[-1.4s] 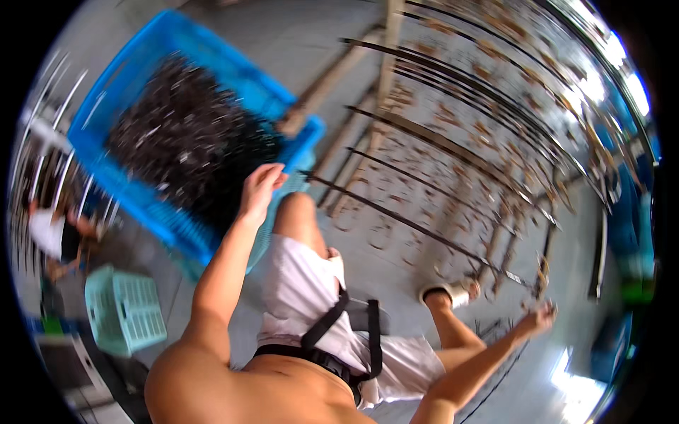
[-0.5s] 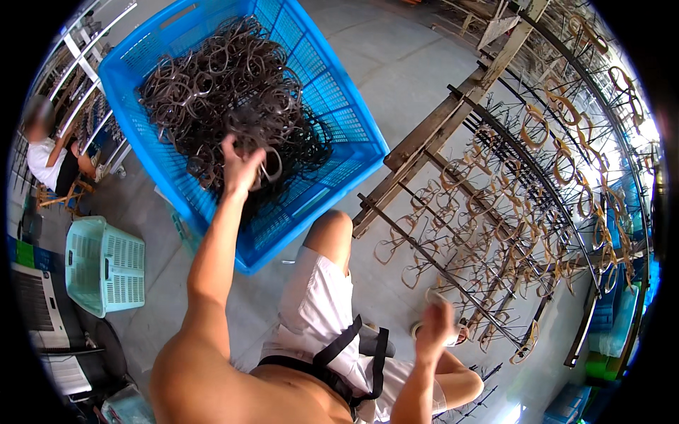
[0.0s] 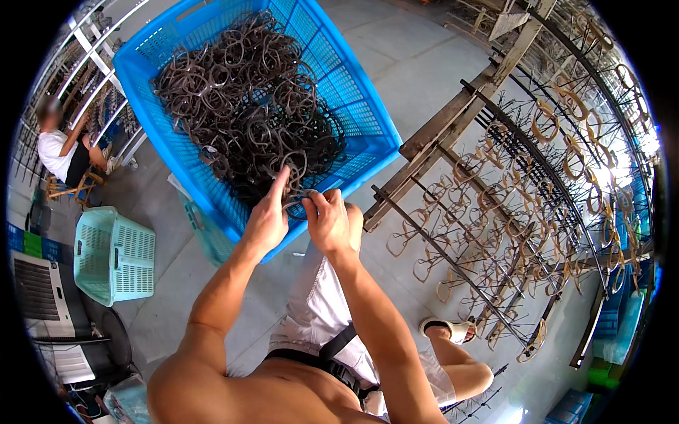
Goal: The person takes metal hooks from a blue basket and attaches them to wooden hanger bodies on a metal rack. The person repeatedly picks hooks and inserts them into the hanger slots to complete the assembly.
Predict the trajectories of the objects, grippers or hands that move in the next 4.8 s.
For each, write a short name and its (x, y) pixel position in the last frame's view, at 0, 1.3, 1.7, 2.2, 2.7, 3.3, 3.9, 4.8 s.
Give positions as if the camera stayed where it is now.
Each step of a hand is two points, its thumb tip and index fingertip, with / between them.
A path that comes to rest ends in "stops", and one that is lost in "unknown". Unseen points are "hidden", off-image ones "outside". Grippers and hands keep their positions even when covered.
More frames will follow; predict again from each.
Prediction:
brown eyeglass frame: (296, 191) (321, 215) (416, 303) (527, 326) (527, 323) (516, 319) (521, 325) (521, 325)
brown eyeglass frame: hidden hidden (369, 252) (396, 363) (419, 333) (427, 328) (438, 312) (510, 310)
brown eyeglass frame: hidden hidden (360, 251) (389, 362) (411, 341) (417, 339) (426, 337) (420, 319)
left hand: (281, 208)/(286, 171) (295, 220)/(311, 212) (340, 258)/(363, 242) (369, 369)/(379, 356) (403, 345)/(398, 344) (414, 341)/(409, 336) (424, 338)/(423, 333) (417, 317)/(418, 315)
right hand: (304, 204)/(312, 191) (331, 204)/(332, 203) (434, 295)/(425, 292) (523, 335)/(520, 329) (523, 332)/(520, 326) (513, 326)/(510, 322) (498, 331)/(512, 327) (509, 317)/(503, 312)

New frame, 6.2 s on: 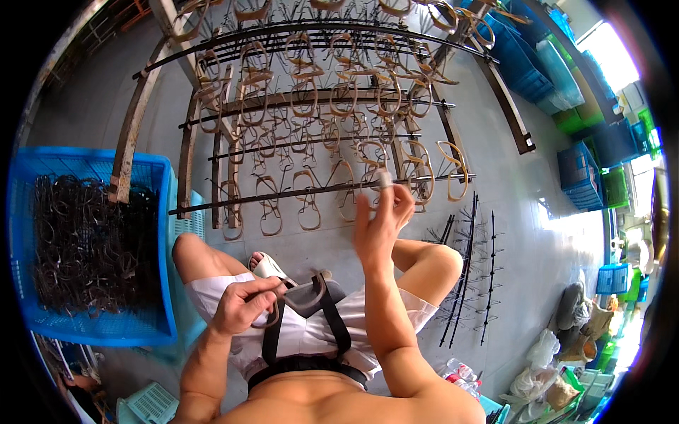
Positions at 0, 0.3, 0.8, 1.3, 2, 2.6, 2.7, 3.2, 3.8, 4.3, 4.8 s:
brown eyeglass frame: (292, 297) (296, 245) (342, 173) (329, 172) (328, 177) (326, 178) (325, 178) (319, 173) (328, 183) stops
brown eyeglass frame: hidden hidden hidden (137, 252) (147, 259) (132, 254) (138, 255) (158, 254) (246, 301) (234, 285) (296, 201)
left hand: (273, 301)/(282, 294) (205, 262)/(210, 247) (148, 246)/(139, 238) (125, 247)/(125, 240) (137, 251)/(143, 249) (111, 270)/(121, 259) (113, 272)/(122, 261) (125, 266)/(140, 262) (216, 285)/(228, 291) (205, 266)/(215, 273) (164, 249)/(158, 244)
right hand: (364, 195)/(379, 176) (305, 243)/(305, 256) (356, 182)/(344, 190) (341, 181)/(331, 191) (339, 183)/(334, 193) (331, 184)/(328, 182) (330, 183)/(325, 190) (321, 178)/(322, 175) (281, 261)/(280, 233) (259, 278)/(253, 254) (311, 226)/(314, 209)

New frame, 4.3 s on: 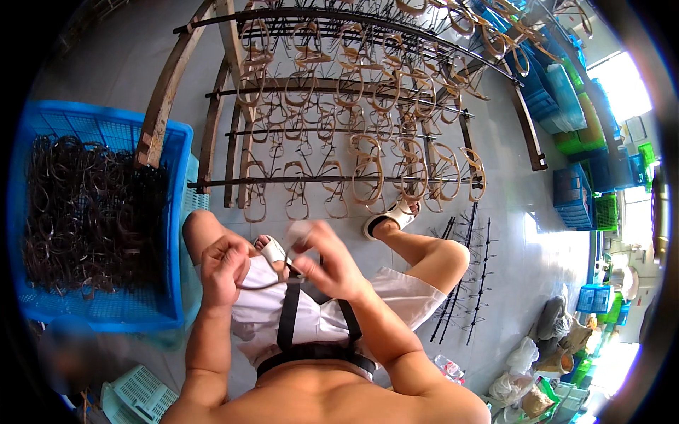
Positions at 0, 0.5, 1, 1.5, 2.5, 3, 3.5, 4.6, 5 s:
brown eyeglass frame: (271, 267) (336, 186) (334, 158) (314, 166) (321, 167) (318, 173) stops
brown eyeglass frame: hidden hidden (148, 214) (152, 256) (138, 226) (195, 249) (221, 245) (276, 170) (266, 172)
brown eyeglass frame: hidden hidden hidden hidden (126, 238) (204, 260) (197, 240) (230, 180) (227, 184)
left hand: (236, 246)/(246, 254) (178, 225)/(172, 218) (143, 220)/(140, 222) (136, 247)/(145, 245) (132, 250)/(120, 243) (192, 272)/(164, 239) (204, 269)/(202, 243) (249, 189)/(250, 185) (247, 190)/(251, 187)
right hand: (297, 261)/(293, 235) (353, 212)/(354, 196) (342, 167)/(333, 173) (324, 173)/(315, 174) (325, 175)/(323, 178) (226, 269)/(218, 246) (245, 246)/(242, 241) (280, 182)/(279, 180) (269, 186)/(274, 170)

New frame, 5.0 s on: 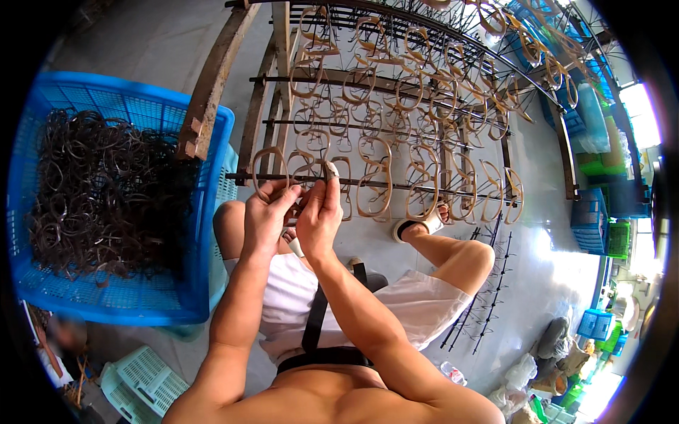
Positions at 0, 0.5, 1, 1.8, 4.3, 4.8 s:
brown eyeglass frame: (422, 182) (422, 182) (422, 182) (403, 178) hidden hidden
brown eyeglass frame: (373, 177) (373, 177) (373, 177) (351, 174) hidden hidden
brown eyeglass frame: (314, 170) (311, 171) (339, 184) (291, 175) hidden hidden
brown eyeglass frame: (272, 178) (273, 180) (291, 196) hidden hidden hidden
black metal rod with wire hooks: (382, 184) (382, 184) (382, 184) (403, 179) hidden hidden
left hand: (294, 188)/(297, 184) (290, 182)/(294, 184) (294, 178)/(292, 182) (251, 172)/(239, 159) unknown
right hand: (317, 185)/(323, 168) (315, 185)/(321, 170) (311, 206)/(319, 192) (509, 198)/(512, 191) (401, 346)/(389, 352) (405, 347)/(399, 352)

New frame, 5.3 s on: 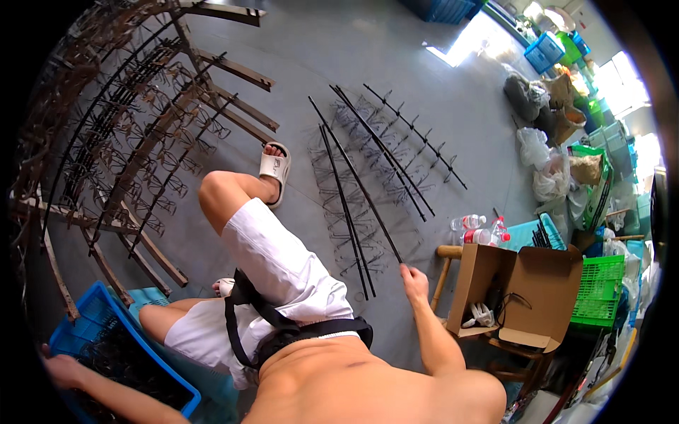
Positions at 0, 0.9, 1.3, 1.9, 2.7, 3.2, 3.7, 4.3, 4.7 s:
brown eyeglass frame: hidden (133, 278) (154, 284) (157, 321) (214, 290) (294, 56) (242, 89) (235, 96) (235, 100)
black metal rod with wire hooks: (359, 178) (212, 173) (207, 196) (208, 189) (202, 194) stops
right hand: (402, 266)/(404, 275) (318, 78)/(319, 68) (260, 98)/(263, 91) (260, 102)/(256, 86) (212, 272)/(206, 272) (307, 56)/(302, 57) (254, 78)/(248, 82) (246, 89)/(241, 93) (243, 100)/(241, 99)

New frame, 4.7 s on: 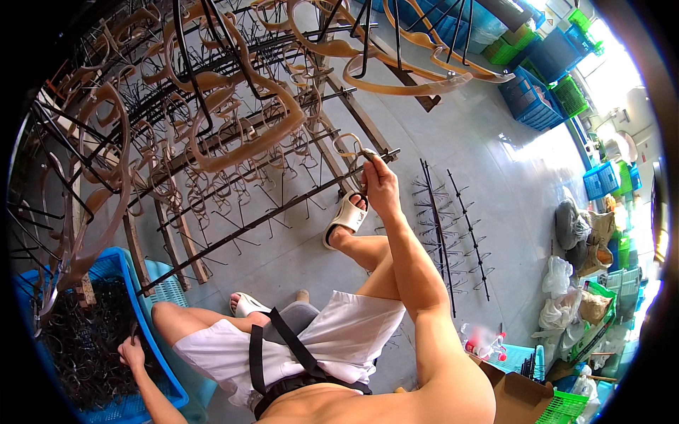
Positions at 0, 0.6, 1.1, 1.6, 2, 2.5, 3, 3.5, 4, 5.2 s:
brown eyeglass frame: hidden (131, 329) (130, 331) (185, 292) (338, 163) (330, 168) (328, 168) (323, 172) (320, 174) (326, 174)
brown eyeglass frame: hidden hidden hidden (192, 319) (209, 310) (216, 299) (219, 299) (219, 301) (224, 301) (297, 187)
left hand: (133, 339)/(128, 338) (134, 332)/(136, 334) (134, 339)/(133, 337) (189, 308)/(188, 296) (212, 322)/(206, 308) (219, 314)/(212, 308) (221, 314)/(216, 309) (220, 314)/(216, 309) (224, 315)/(222, 312) (130, 324)/(124, 329)
right hand: (366, 163)/(362, 160) (366, 160)/(361, 160) (380, 150)/(372, 153) (214, 306)/(204, 290) (350, 167)/(343, 168) (347, 164)/(336, 172) (346, 166)/(337, 171) (336, 172)/(328, 171) (335, 173)/(327, 181) (307, 188)/(302, 188)

